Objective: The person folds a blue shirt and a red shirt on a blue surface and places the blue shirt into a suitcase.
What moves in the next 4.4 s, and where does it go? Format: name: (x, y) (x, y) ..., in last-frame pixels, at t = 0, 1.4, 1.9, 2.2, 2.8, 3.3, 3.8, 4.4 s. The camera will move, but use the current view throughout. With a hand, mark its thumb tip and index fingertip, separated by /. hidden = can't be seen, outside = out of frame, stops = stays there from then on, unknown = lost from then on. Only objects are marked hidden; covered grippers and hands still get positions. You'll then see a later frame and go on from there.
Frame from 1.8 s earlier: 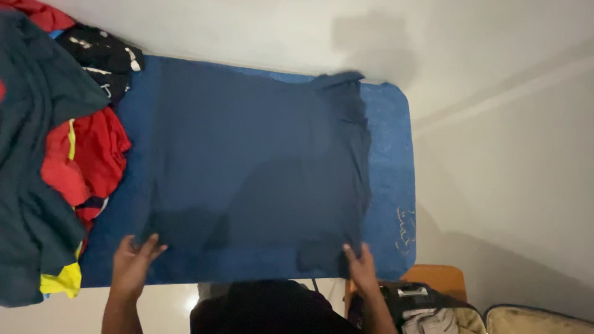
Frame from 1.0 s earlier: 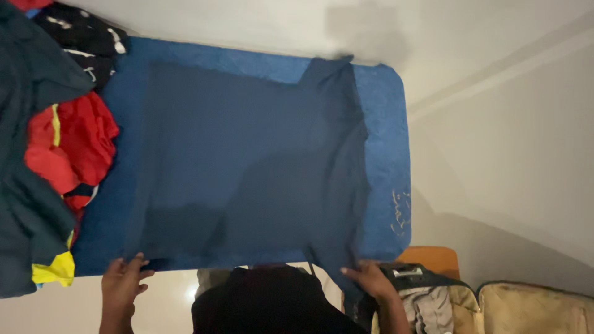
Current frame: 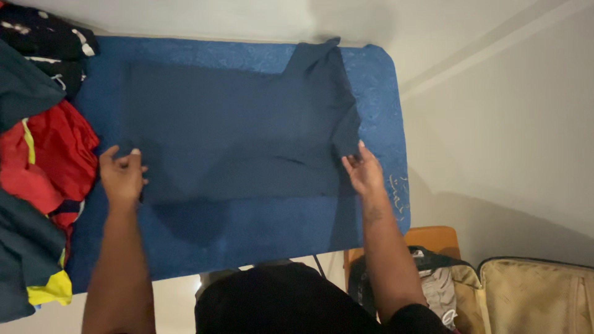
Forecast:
dark blue T-shirt: (243, 135) (243, 136) (249, 132) (244, 138) (242, 147) (242, 148) (240, 143) (235, 147)
left hand: (135, 154)/(116, 148) (138, 196)/(127, 197) (140, 196)/(130, 190) (142, 203)/(120, 199) (117, 210)/(120, 204) (174, 176)/(167, 159) (262, 158)/(260, 155) (303, 172)/(292, 166)
right hand: (361, 144)/(359, 145) (338, 152)/(338, 156) (346, 173)/(346, 173) (351, 189)/(363, 185) (356, 200)/(360, 197) (332, 177)/(335, 162) (346, 159)/(353, 151) (359, 168)/(364, 172)

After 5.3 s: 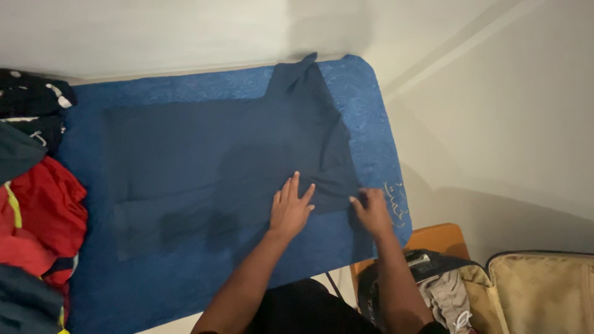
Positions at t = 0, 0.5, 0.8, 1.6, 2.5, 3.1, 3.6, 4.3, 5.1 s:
dark blue T-shirt: (232, 167) (240, 164) (240, 164) (236, 184) (242, 162) (241, 163) (240, 176) stops
left hand: (312, 207)/(311, 184) (255, 208)/(237, 181) (146, 223)/(116, 210) (295, 100)/(285, 77) (248, 85)/(245, 68) (148, 121)/(142, 115) (145, 172)/(144, 166) (309, 166)/(312, 155) (295, 140)/(284, 126)
right hand: (357, 198)/(363, 193) (334, 195)/(357, 177) (327, 196)/(350, 178) (334, 93)/(343, 91) (312, 76)/(317, 70) (321, 119)/(328, 114) (327, 163)/(333, 157) (336, 168)/(335, 154) (353, 137)/(357, 138)

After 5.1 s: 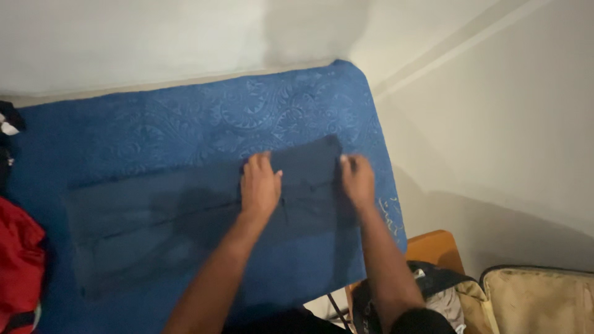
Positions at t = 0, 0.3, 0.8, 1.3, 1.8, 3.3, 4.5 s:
dark blue T-shirt: (215, 212) (219, 211) (212, 215) (215, 213) (224, 215) (197, 224) (200, 231)
left hand: (280, 168)/(266, 152) (306, 193)/(303, 177) (334, 182)/(334, 177) (311, 197)/(295, 169) (175, 219)/(143, 201) (68, 225)/(51, 224) (101, 242)/(80, 209)
right hand: (344, 158)/(349, 157) (352, 182)/(356, 182) (337, 197)/(342, 195) (335, 180)/(341, 178) (293, 200)/(312, 176) (242, 188)/(259, 165) (224, 195)/(231, 187)

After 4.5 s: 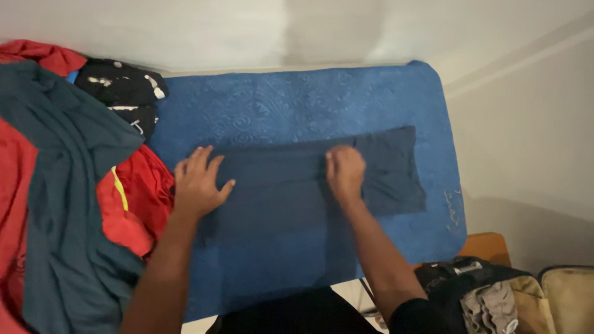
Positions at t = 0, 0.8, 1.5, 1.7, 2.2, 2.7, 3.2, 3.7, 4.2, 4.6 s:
dark blue T-shirt: (308, 184) (316, 180) (304, 179) (308, 182) (309, 183) (317, 184) (317, 184) (320, 187) (340, 182) (347, 182)
left hand: (231, 187)/(219, 160) (249, 186)/(213, 150) (370, 173)/(365, 166) (365, 175)/(363, 171) (364, 168)/(357, 167) (373, 193)/(366, 176) (230, 205)/(212, 188) (219, 158)/(208, 150) (273, 140)/(266, 126) (305, 151)/(299, 141)
right hand: (325, 157)/(329, 151) (305, 163)/(313, 136) (403, 178)/(410, 177) (404, 173)/(413, 170) (411, 172)/(418, 172) (399, 186)/(422, 170) (287, 224)/(288, 207) (211, 251)/(228, 228) (275, 237)/(279, 246) (307, 225)/(310, 226)

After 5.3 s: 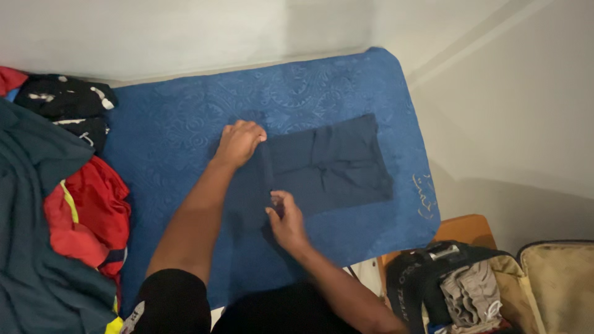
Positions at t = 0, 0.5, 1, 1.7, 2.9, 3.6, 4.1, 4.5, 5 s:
dark blue T-shirt: (304, 173) (297, 172) (302, 176) (305, 171) (332, 163) (328, 164) (332, 159) (340, 156) (356, 159)
left hand: (262, 139)/(262, 137) (277, 231)/(272, 206) (278, 224)/(273, 218) (229, 150)/(218, 137) (321, 129)/(311, 120) (303, 125)/(292, 127) (289, 133)/(270, 128) (310, 117)/(310, 107) (372, 122)/(364, 108)
right hand: (269, 210)/(275, 194) (274, 203)/(275, 199) (282, 197)/(281, 199) (232, 247)/(240, 219) (331, 199)/(349, 199) (309, 210)/(313, 216) (287, 232)/(301, 205) (326, 208)/(326, 201) (393, 183)/(394, 184)

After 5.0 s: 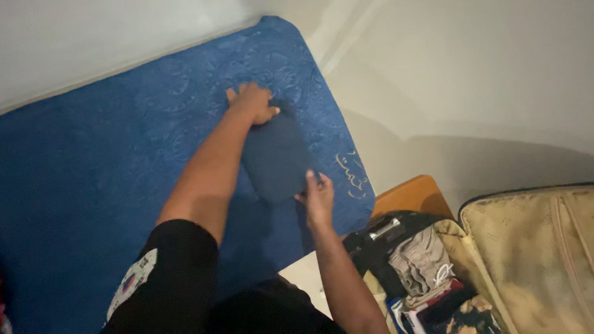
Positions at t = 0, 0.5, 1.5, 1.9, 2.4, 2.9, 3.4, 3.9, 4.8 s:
dark blue T-shirt: (276, 153) (271, 156) (252, 142) (197, 177) (203, 223) (210, 261) (276, 282) outside outside
left hand: (276, 112)/(267, 97) (271, 113)/(265, 101) (244, 177)/(252, 151) (159, 180)/(168, 169) (141, 218)/(153, 206) (144, 255)/(144, 232) (221, 281)/(220, 229) (326, 310)/(325, 299) outside
right hand: (310, 175)/(315, 174) (297, 182)/(314, 175) (270, 139)/(275, 105) (237, 155)/(221, 154) (256, 200)/(254, 190) (270, 225)/(286, 210) (342, 283)/(341, 258) outside outside

